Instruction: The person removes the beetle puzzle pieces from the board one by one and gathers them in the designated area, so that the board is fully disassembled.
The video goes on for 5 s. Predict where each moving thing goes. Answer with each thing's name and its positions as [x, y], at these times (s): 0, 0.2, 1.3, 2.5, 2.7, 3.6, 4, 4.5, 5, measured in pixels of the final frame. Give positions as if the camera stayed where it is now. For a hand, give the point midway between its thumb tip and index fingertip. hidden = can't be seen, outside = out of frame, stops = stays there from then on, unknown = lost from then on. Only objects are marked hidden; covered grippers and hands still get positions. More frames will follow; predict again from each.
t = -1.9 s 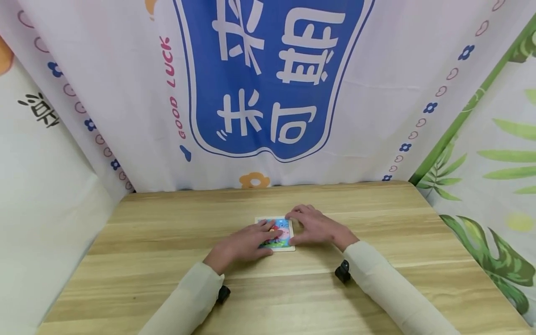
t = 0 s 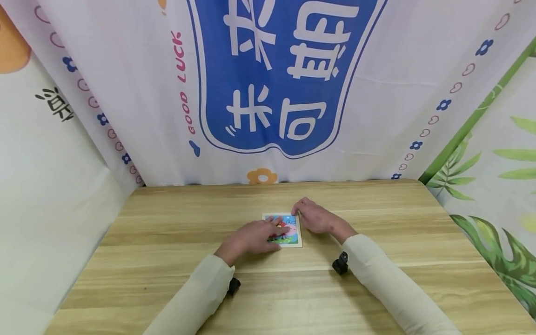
blue corner puzzle piece: [291, 220] [291, 220] [291, 220] [293, 221] [297, 220] [341, 208] [355, 207] stops
right hand: [290, 215] [290, 215] [288, 216] [289, 222] [292, 221] [334, 210] [349, 209] stops

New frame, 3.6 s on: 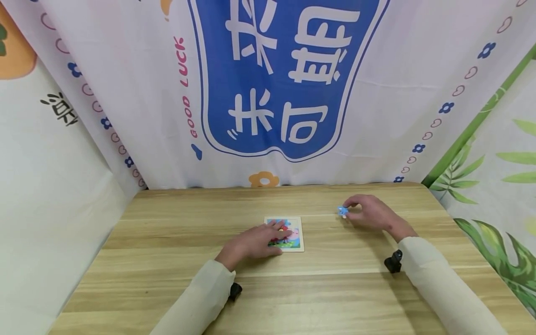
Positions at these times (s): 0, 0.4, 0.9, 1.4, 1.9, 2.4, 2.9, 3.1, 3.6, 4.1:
blue corner puzzle piece: [343, 211] [357, 211] stops
right hand: [336, 213] [352, 212] [352, 213] [353, 212] [342, 206] [308, 216] [290, 222] [287, 225] stops

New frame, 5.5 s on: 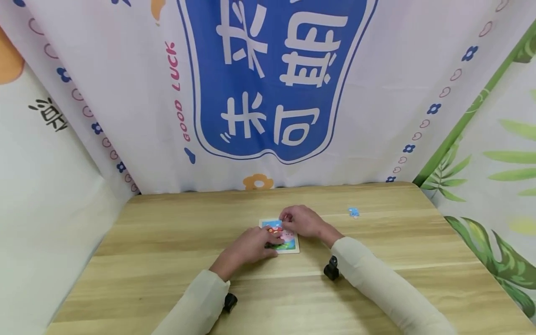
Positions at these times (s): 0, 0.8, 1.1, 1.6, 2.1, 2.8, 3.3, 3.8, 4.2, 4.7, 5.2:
blue and red edge puzzle piece: [277, 224] [277, 223] [279, 223] [291, 221] [311, 216] [324, 212] stops
right hand: [274, 223] [274, 222] [275, 219] [288, 215] [307, 210] [320, 207] [321, 207] [320, 207] [309, 207] [283, 218] [267, 228]

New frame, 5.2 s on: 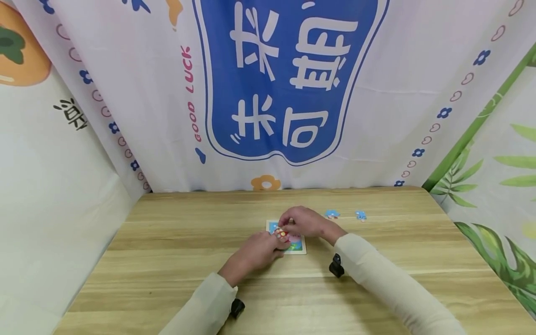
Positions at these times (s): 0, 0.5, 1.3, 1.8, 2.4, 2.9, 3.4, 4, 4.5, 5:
blue corner puzzle piece with yellow spot: [273, 226] [273, 226] [273, 225] [273, 225] [273, 225] [285, 217] [303, 215] [313, 216] [308, 217] [307, 217]
right hand: [274, 228] [272, 229] [271, 231] [271, 230] [271, 228] [283, 219] [301, 217] [309, 219] [305, 220] [304, 220]

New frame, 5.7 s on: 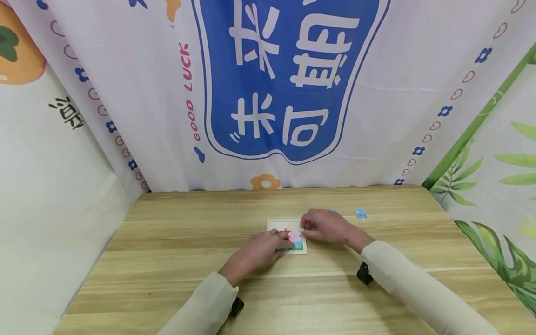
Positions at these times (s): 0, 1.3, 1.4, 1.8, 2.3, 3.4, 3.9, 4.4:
pink puzzle piece: [296, 236] [295, 236] [296, 236] [294, 235] [295, 235] [302, 233] [327, 229] [352, 228]
right hand: [294, 230] [292, 236] [292, 236] [292, 234] [292, 230] [300, 227] [324, 224] [349, 222]

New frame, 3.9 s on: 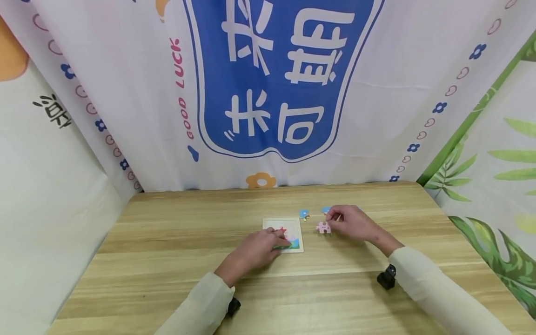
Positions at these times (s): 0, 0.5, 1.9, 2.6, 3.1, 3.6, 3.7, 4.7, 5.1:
pink puzzle piece: [323, 227] [348, 226] [362, 224] stops
right hand: [321, 223] [345, 220] [355, 219] [355, 218] [345, 213] [313, 222] [309, 224] [280, 233] [280, 233]

